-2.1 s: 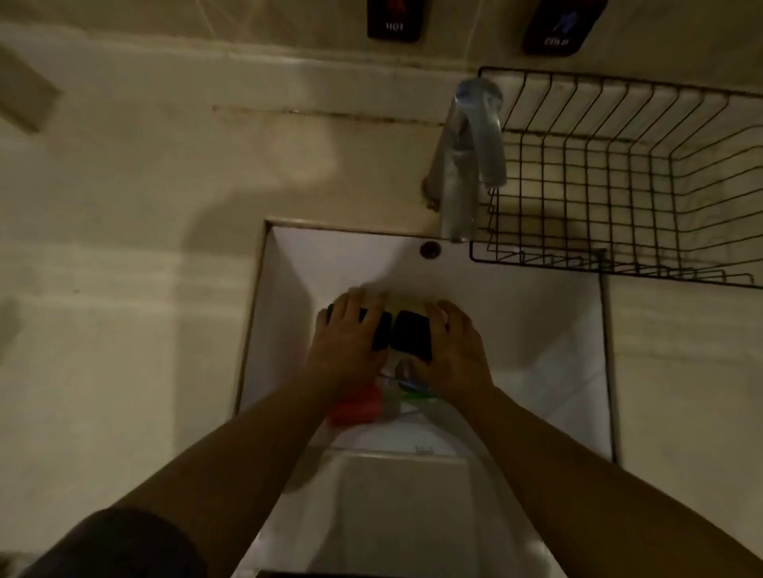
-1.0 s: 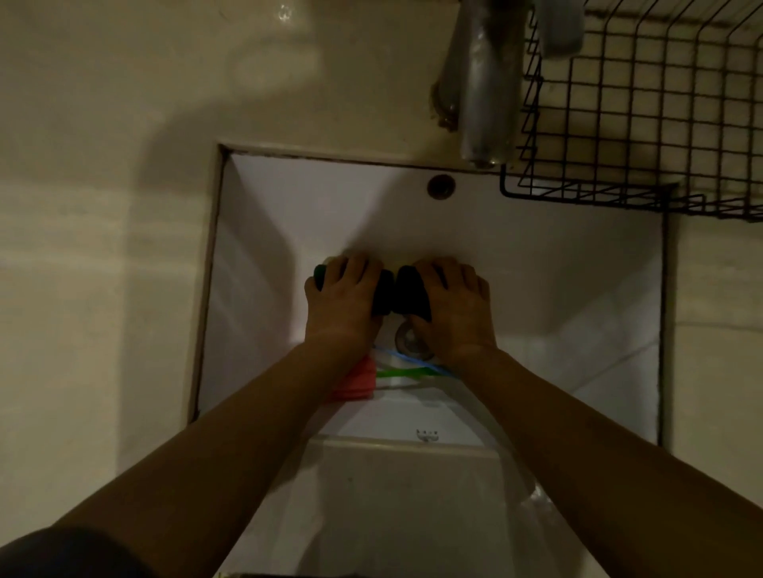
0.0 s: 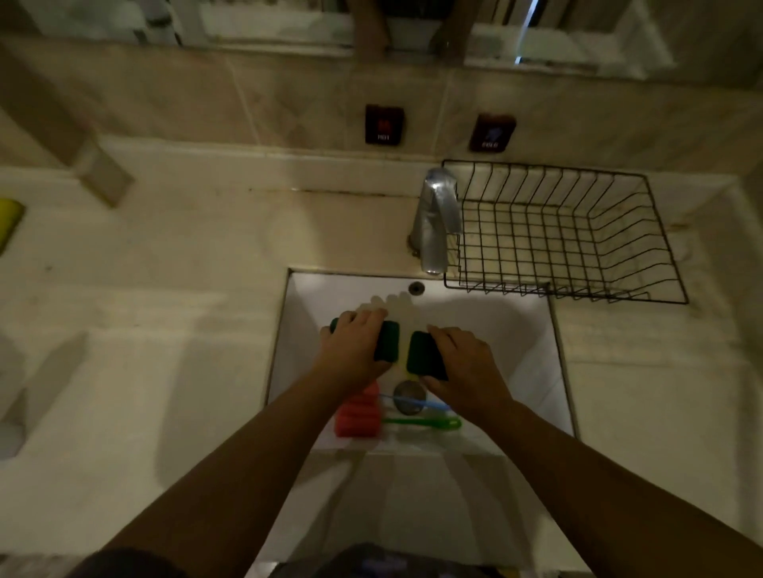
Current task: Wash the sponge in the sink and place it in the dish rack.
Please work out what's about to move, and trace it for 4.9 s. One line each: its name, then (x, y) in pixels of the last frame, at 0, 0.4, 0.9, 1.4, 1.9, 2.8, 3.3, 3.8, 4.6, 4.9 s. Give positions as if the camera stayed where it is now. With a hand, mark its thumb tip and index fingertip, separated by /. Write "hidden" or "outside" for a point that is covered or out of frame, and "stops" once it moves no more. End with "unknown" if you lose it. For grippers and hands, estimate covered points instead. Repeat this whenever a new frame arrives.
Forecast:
green and yellow sponge: (366, 340) (376, 310) (411, 283) (457, 286) (487, 275) (514, 230) (499, 222) (485, 224) stops
green and yellow sponge: (438, 356) (449, 322) (482, 301) (529, 300) (554, 281) (568, 231) (550, 225) (535, 224) stops
left hand: (392, 360)/(385, 315) (400, 338)/(393, 287) (437, 311)/(432, 253) (480, 314)/(480, 262) (514, 300)/(509, 251) (531, 246)/(530, 203) (513, 235)/(513, 208) (497, 230)/(498, 207) (495, 223)/(500, 201) (495, 223)/(501, 201)
right hand: (417, 379)/(429, 328) (431, 347)/(436, 288) (467, 326)/(472, 261) (515, 323)/(529, 261) (549, 305)/(551, 247) (562, 246)/(560, 201) (540, 240)/(546, 210) (526, 236)/(536, 213) (523, 230)/(533, 210) (522, 228)/(533, 210)

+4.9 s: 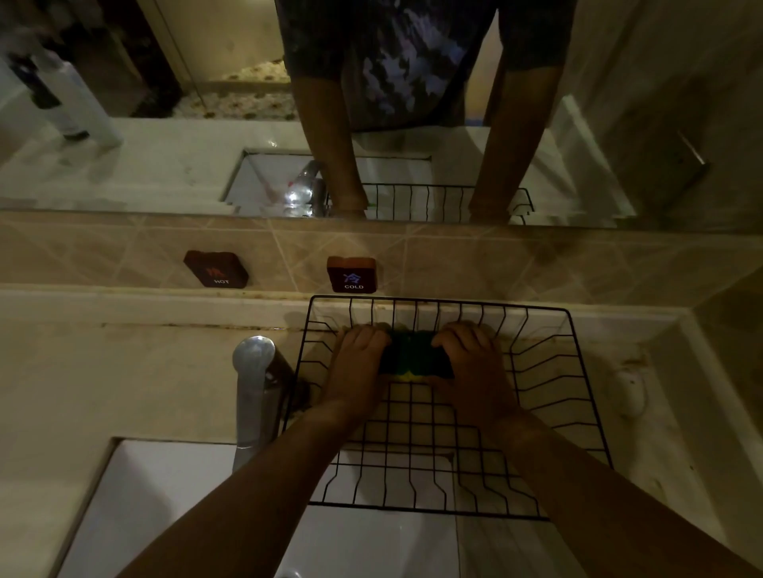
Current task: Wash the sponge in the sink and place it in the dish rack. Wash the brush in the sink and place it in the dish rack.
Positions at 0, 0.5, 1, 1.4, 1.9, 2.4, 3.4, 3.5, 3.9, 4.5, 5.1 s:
left hand: (387, 366)/(394, 338) (389, 366)/(393, 338) (393, 390)/(397, 344) (367, 438)/(376, 403) outside/(277, 530) outside/(230, 551) outside outside outside outside outside
right hand: (419, 375)/(436, 347) (421, 378)/(436, 348) (426, 394)/(443, 356) (403, 451)/(421, 397) outside/(338, 539) outside/(300, 576) outside outside outside outside outside

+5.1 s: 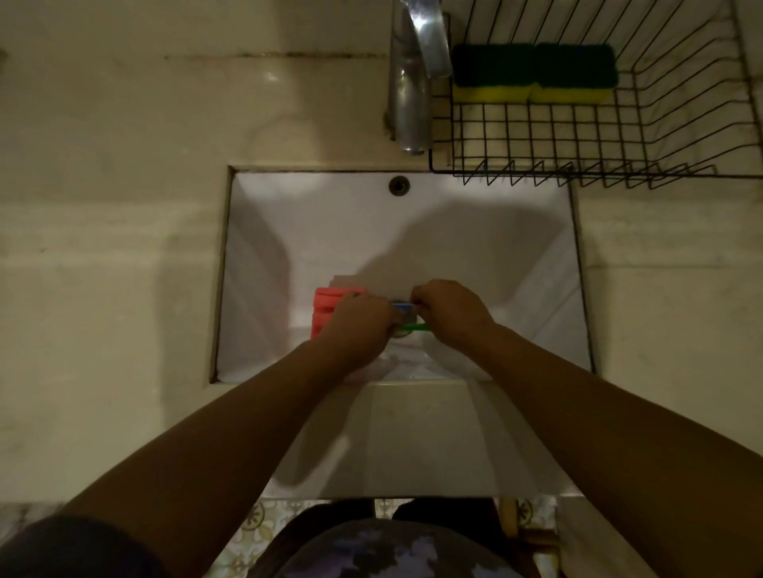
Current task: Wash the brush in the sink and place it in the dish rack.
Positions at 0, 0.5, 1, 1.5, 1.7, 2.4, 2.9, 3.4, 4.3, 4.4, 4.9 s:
blue-handled red foam brush: (393, 305) (406, 275) (397, 211) (397, 70) (401, 49) (474, 47) (616, 35) (568, 81) (523, 130) stops
green-handled red foam brush: (389, 327) (398, 309) (392, 272) (385, 156) (385, 138) (458, 136) (636, 86) (587, 107) (535, 152) (533, 154) (530, 158)
left hand: (395, 317)/(402, 313) (410, 303)/(411, 302) (411, 256)/(409, 265) (411, 128)/(404, 150) (426, 92)/(417, 126) (524, 86)/(516, 103) (684, 55)/(669, 65) (602, 97)/(604, 106) (550, 142)/(541, 153) (549, 143)/(540, 155) (544, 150)/(537, 159)
right hand: (415, 307)/(416, 311) (441, 271)/(443, 281) (446, 215)/(442, 224) (466, 61)/(474, 101) (478, 32)/(486, 76) (560, 42)/(554, 72) (684, 29)/(674, 65) (613, 78)/(605, 88) (559, 126)/(555, 131) stops

